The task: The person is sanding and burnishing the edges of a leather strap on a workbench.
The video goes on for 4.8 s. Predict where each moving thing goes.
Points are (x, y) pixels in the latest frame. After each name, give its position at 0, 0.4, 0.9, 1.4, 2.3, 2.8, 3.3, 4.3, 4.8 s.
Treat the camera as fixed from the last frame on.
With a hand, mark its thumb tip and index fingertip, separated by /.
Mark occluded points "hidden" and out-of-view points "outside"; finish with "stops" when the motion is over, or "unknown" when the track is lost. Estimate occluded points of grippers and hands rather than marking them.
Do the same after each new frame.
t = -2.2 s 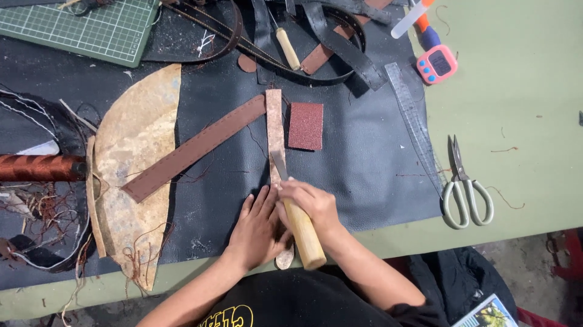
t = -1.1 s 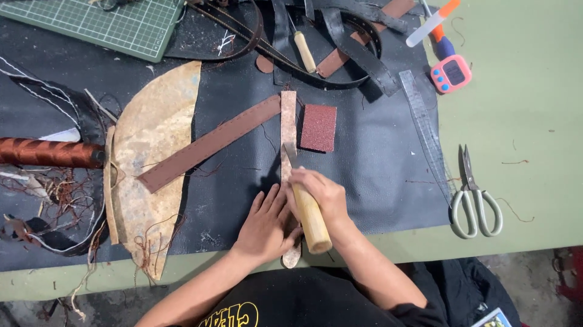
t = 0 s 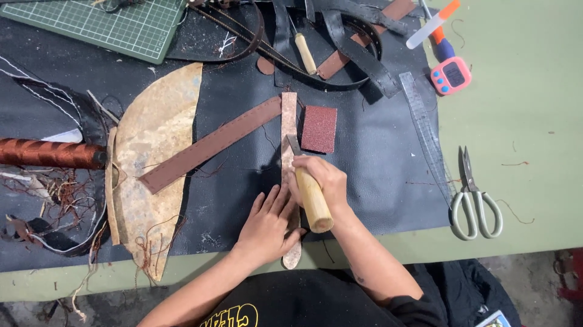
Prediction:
wooden-handled skiving knife: (308, 185) (307, 213) (307, 206) (303, 174) (303, 194) (303, 182) (302, 163) (303, 194) (303, 171)
right hand: (290, 176)/(291, 170) (291, 197)/(291, 192) (292, 191)/(292, 186) (297, 166)/(293, 156) (293, 184)/(293, 171) (291, 175)/(293, 163) (290, 155)/(290, 146) (292, 182)/(291, 175) (293, 164)/(293, 152)

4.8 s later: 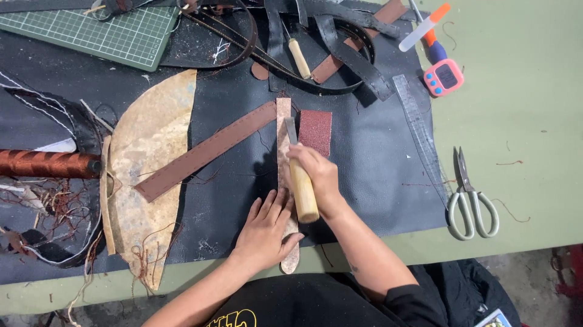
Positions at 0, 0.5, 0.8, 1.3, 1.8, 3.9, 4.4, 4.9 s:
wooden-handled skiving knife: (299, 174) (299, 164) (298, 184) (295, 156) (302, 171) (300, 215) (298, 210) (304, 214)
right hand: (289, 168)/(289, 156) (290, 157)/(289, 147) (286, 181)/(288, 165) (289, 151)/(286, 138) (287, 159)/(290, 154) (285, 204)/(287, 198) (283, 201)/(281, 192) (287, 204)/(287, 198)

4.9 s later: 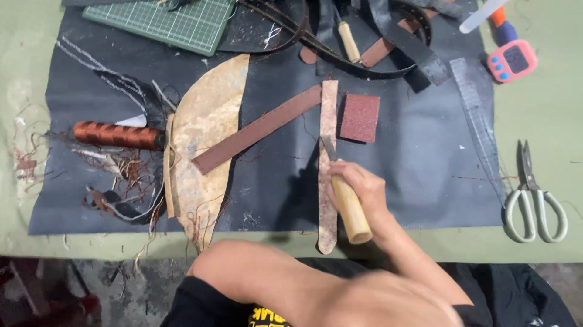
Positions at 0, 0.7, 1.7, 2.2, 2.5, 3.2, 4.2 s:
wooden-handled skiving knife: (343, 193) (339, 188) (341, 189) (345, 216) (342, 185) (349, 198) (358, 203)
pale tan leather strap with rounded tip: (327, 166) (327, 166) (327, 166) (327, 166) (327, 166) (325, 155) (329, 144)
right hand: (328, 183)/(328, 176) (323, 181)/(324, 171) (326, 178)/(325, 169) (338, 192)/(334, 193) (331, 174)/(328, 166) (336, 185)/(334, 176) (339, 193)/(339, 184)

